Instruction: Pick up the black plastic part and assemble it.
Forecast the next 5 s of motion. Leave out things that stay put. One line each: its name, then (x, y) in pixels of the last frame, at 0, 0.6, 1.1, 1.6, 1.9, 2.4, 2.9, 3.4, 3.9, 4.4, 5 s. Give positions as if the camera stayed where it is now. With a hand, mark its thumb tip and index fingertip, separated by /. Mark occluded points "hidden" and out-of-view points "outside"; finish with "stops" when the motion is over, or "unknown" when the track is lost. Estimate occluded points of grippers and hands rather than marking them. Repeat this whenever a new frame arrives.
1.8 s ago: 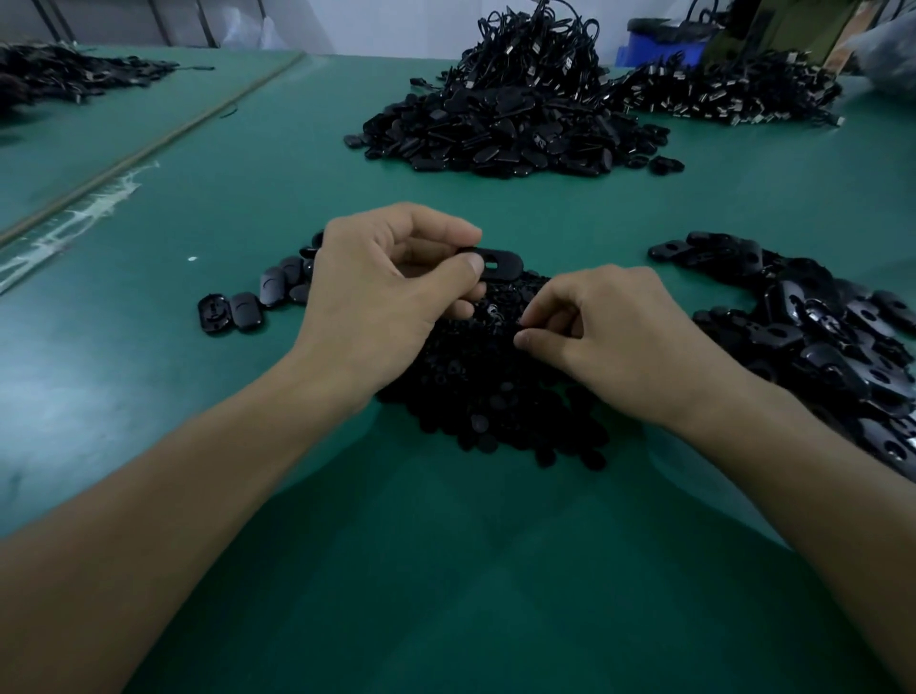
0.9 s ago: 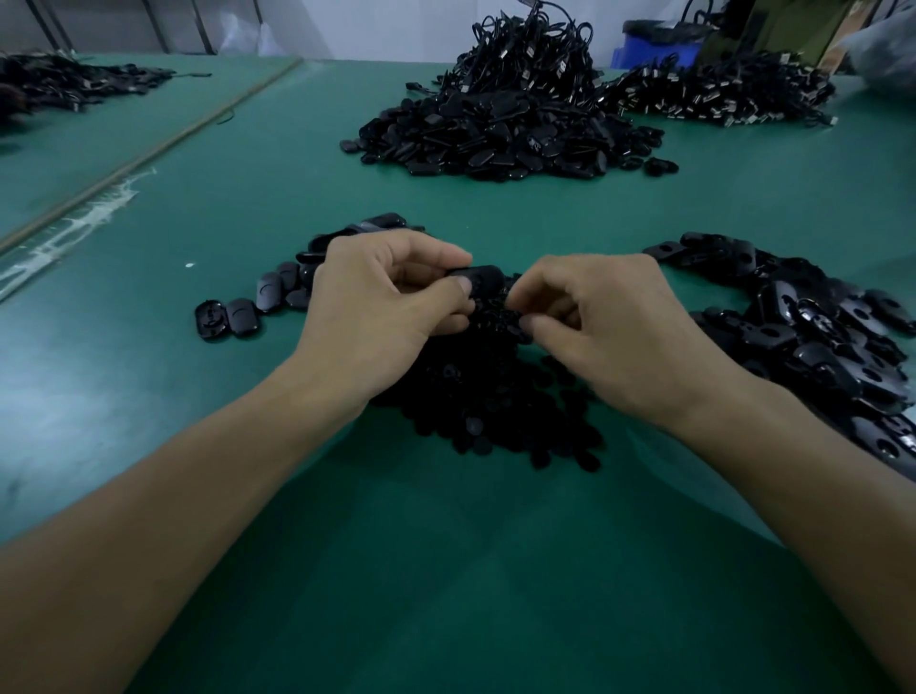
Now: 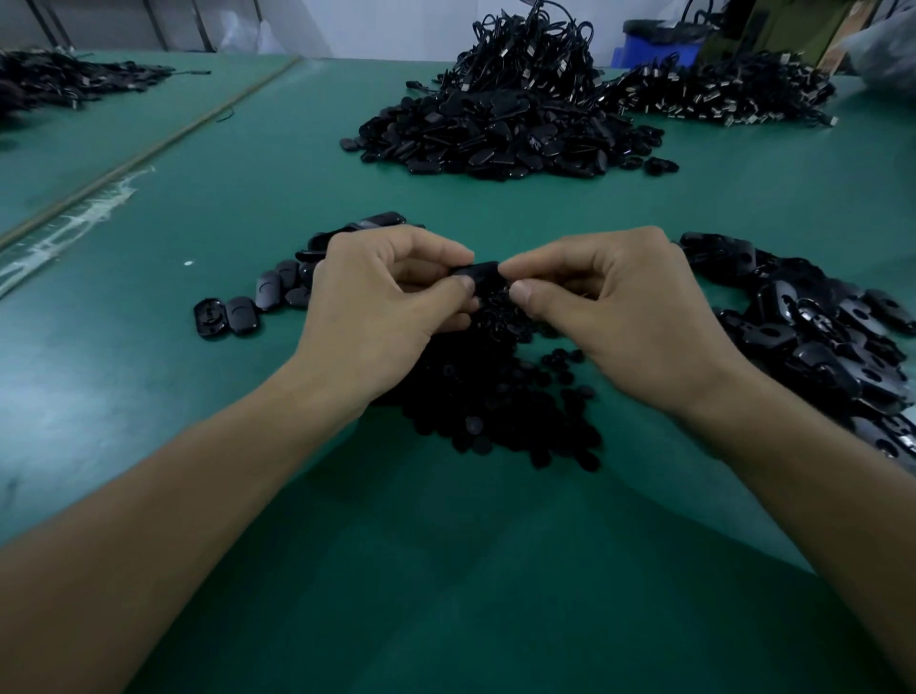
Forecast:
black oval plastic shell: (479, 276) (494, 270) (497, 270) (494, 269) (497, 280) (476, 282) (496, 277) (496, 284) (499, 276) (487, 275) (485, 253)
small round black button: hidden hidden hidden hidden hidden hidden hidden hidden hidden (501, 275) (539, 247)
left hand: (466, 286)/(471, 269) (497, 283)/(495, 265) (502, 289)/(501, 264) (502, 289)/(510, 255) (500, 300)/(509, 266) (485, 290)/(494, 268) (493, 288)/(493, 267) (498, 292)/(499, 279) (496, 289)/(505, 265) (487, 283)/(497, 260) (466, 267)/(473, 242)
right hand: (517, 280)/(497, 267) (515, 261)/(504, 248) (519, 272)/(508, 267) (519, 274)/(523, 267) (513, 286)/(529, 282) (514, 294)/(497, 291) (508, 294)/(496, 271) (512, 296)/(508, 286) (514, 284)/(514, 273) (509, 281)/(499, 266) (536, 252)/(515, 238)

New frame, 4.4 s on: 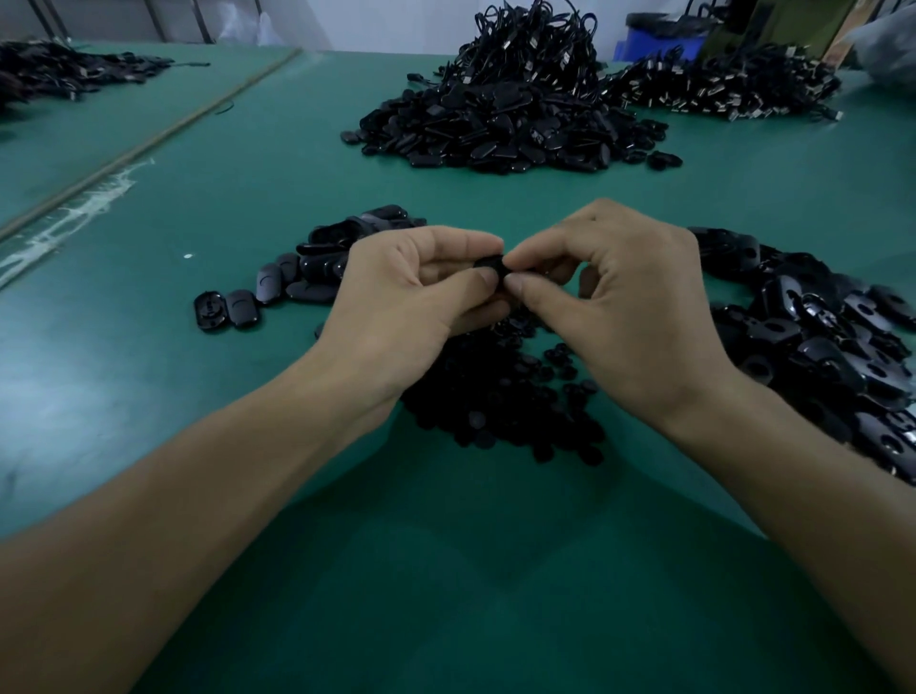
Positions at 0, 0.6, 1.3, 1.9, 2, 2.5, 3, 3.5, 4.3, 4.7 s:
black oval plastic shell: (491, 269) (489, 247) (501, 260) (494, 265) (487, 267) (490, 270) (499, 276) (498, 277) (472, 267) (396, 226)
small round black button: (505, 269) (545, 241) (520, 257) hidden hidden hidden hidden hidden hidden hidden
left hand: (491, 277)/(501, 254) (470, 261)/(478, 235) (497, 270)/(513, 237) (493, 273)/(506, 244) (489, 273)/(499, 252) (498, 281)/(504, 250) (503, 286)/(502, 257) (501, 288)/(501, 254) (466, 266)/(465, 251) (394, 227)/(395, 199)
right hand: (513, 275)/(504, 261) (541, 246)/(520, 232) (523, 260)/(514, 249) (515, 269)/(542, 278) (523, 275)/(524, 283) (514, 277)/(505, 260) (517, 289)/(520, 277) (511, 290)/(514, 281) (536, 255)/(504, 243) (592, 267)/(624, 275)

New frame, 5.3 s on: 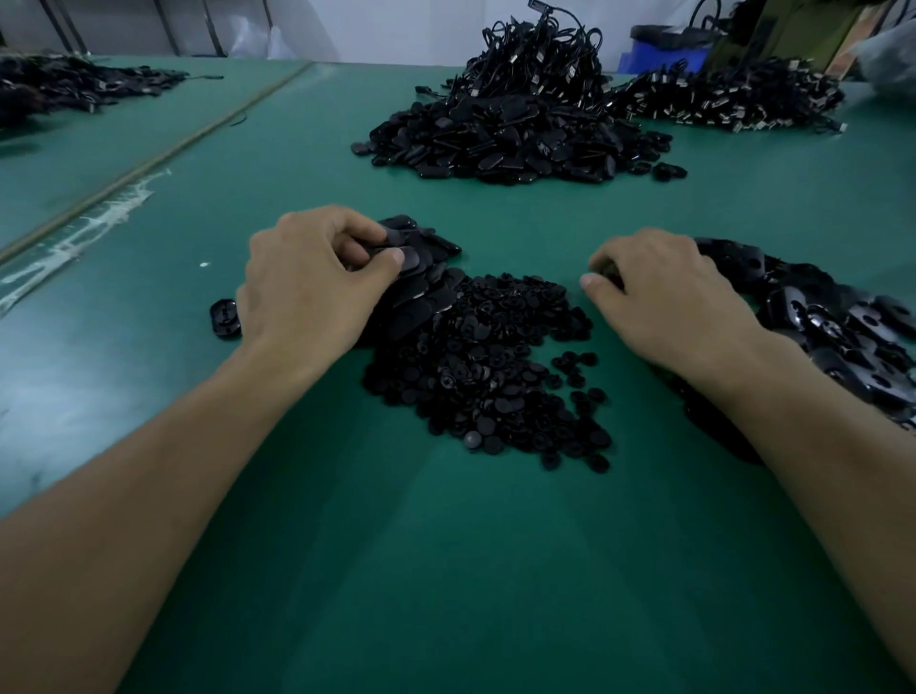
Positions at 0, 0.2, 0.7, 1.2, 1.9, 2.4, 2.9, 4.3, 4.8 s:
black oval plastic shell: hidden hidden (556, 284) (520, 273) (486, 262) (492, 265) (500, 261) (478, 285) (502, 289)
left hand: (408, 243)/(399, 237) (398, 233)/(400, 233) (496, 271)/(490, 266) (496, 287)/(504, 266) (466, 266)/(478, 252) (476, 275)/(481, 255) (481, 271)/(489, 251) (488, 294)/(510, 276) (501, 299)/(512, 264)
right hand: (587, 268)/(600, 273) (592, 277)/(605, 265) (557, 267)/(562, 255) (541, 267)/(539, 254) (521, 326)/(518, 334) (526, 283)/(510, 261) (531, 277)/(522, 250) (522, 299)/(514, 291) (516, 295)/(512, 285)

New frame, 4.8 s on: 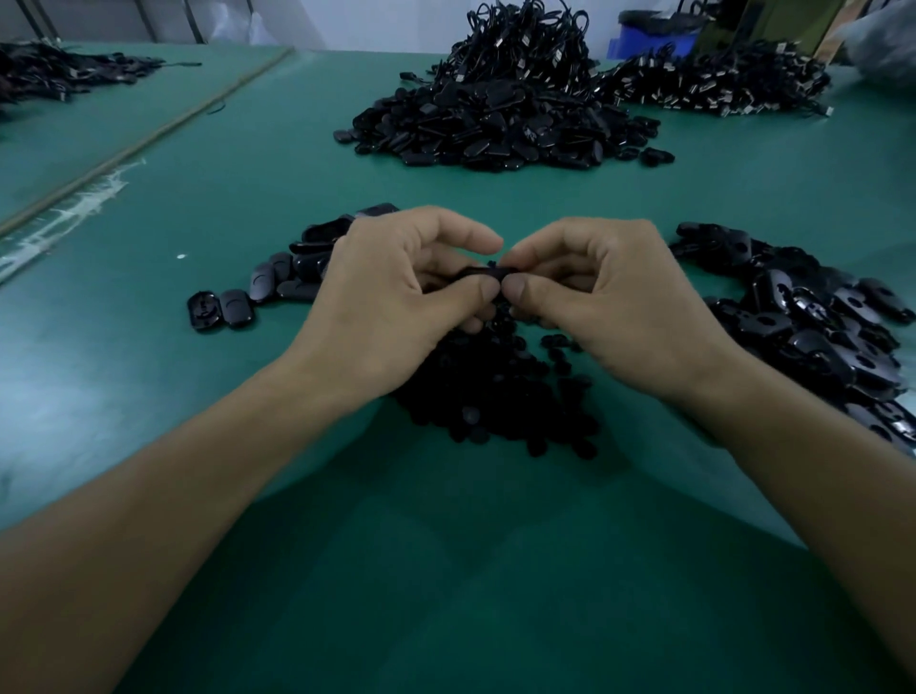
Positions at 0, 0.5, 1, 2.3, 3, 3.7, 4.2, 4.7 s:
black oval plastic shell: (488, 276) (494, 272) (478, 279) (360, 237) hidden hidden hidden hidden
black oval plastic shell: hidden hidden hidden hidden (532, 257) (502, 252) (476, 251) (476, 262)
left hand: (487, 287)/(498, 251) (496, 283)/(496, 260) (466, 282)/(473, 265) (369, 211)/(370, 228) (501, 275)/(496, 252) (491, 270)/(496, 250) (465, 254)/(474, 231) (462, 265)/(470, 246)
right hand: (503, 283)/(498, 273) (507, 278)/(518, 272) (514, 282)/(492, 266) (628, 302)/(602, 291) (545, 228)/(551, 199) (526, 244)/(524, 221) (525, 312)/(530, 325) (548, 260)/(528, 264)

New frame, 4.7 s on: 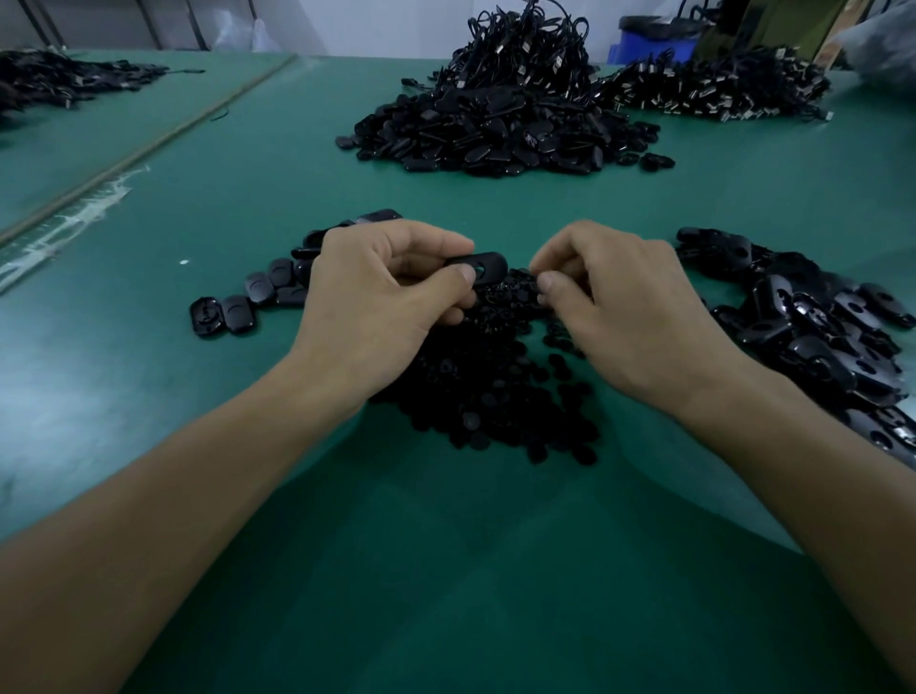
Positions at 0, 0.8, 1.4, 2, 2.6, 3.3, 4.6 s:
black oval plastic shell: (478, 269) (475, 266) (494, 253) (497, 258) (479, 273) (494, 278) (412, 234)
small round black button: (534, 276) (521, 266) (516, 251) hidden hidden hidden hidden
left hand: (464, 272)/(472, 253) (462, 269)/(471, 252) (493, 268)/(494, 234) (507, 279)/(510, 236) (484, 279)/(494, 256) (492, 296)/(496, 271) (417, 234)/(418, 204)
right hand: (549, 267)/(530, 271) (523, 268)/(525, 262) (518, 261)/(522, 251) (511, 261)/(510, 251) (519, 277)/(502, 263) (507, 292)/(506, 269) (576, 281)/(561, 262)

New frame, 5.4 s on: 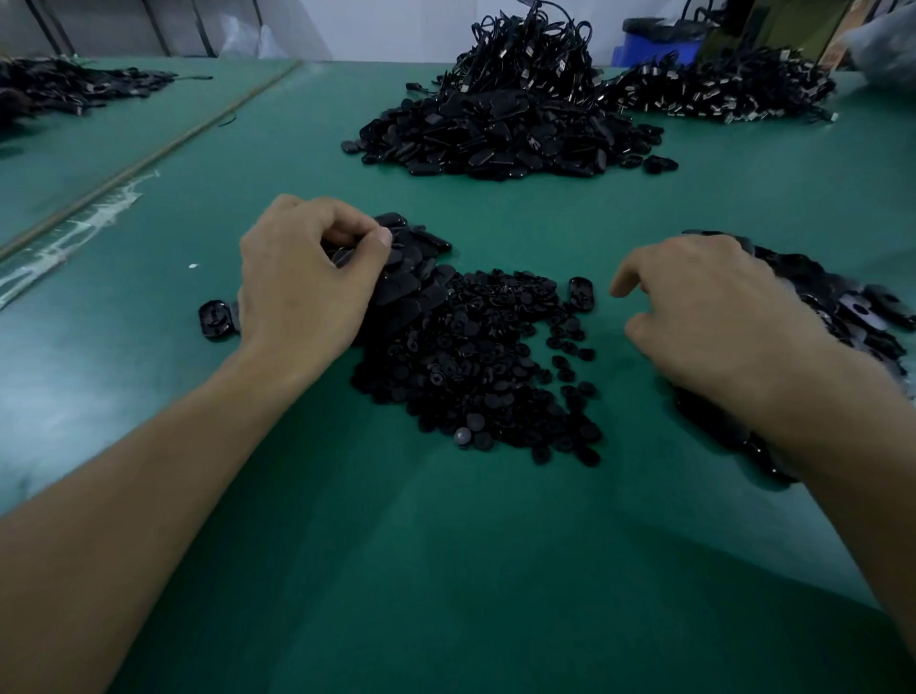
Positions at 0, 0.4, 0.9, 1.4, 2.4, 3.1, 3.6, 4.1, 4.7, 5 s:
black oval plastic shell: hidden (622, 318) (615, 307) (579, 273) (498, 273) (480, 258) (483, 267) (483, 267) (489, 265) (492, 270)
left hand: (384, 224)/(385, 236) (444, 253)/(445, 264) (455, 263)/(453, 276) (498, 283)/(493, 272) (491, 266)/(484, 243) (484, 283)/(486, 233) (485, 280)/(479, 252) (474, 271)/(482, 245) (484, 279)/(493, 242) (489, 285)/(503, 246)
right hand: (644, 312)/(620, 284) (636, 319)/(598, 301) (596, 324)/(615, 324) (566, 280)/(584, 277) (509, 285)/(517, 282) (513, 339)/(520, 344) (515, 292)/(526, 282) (519, 282)/(522, 262) (509, 286)/(512, 274) (515, 268)/(503, 258)

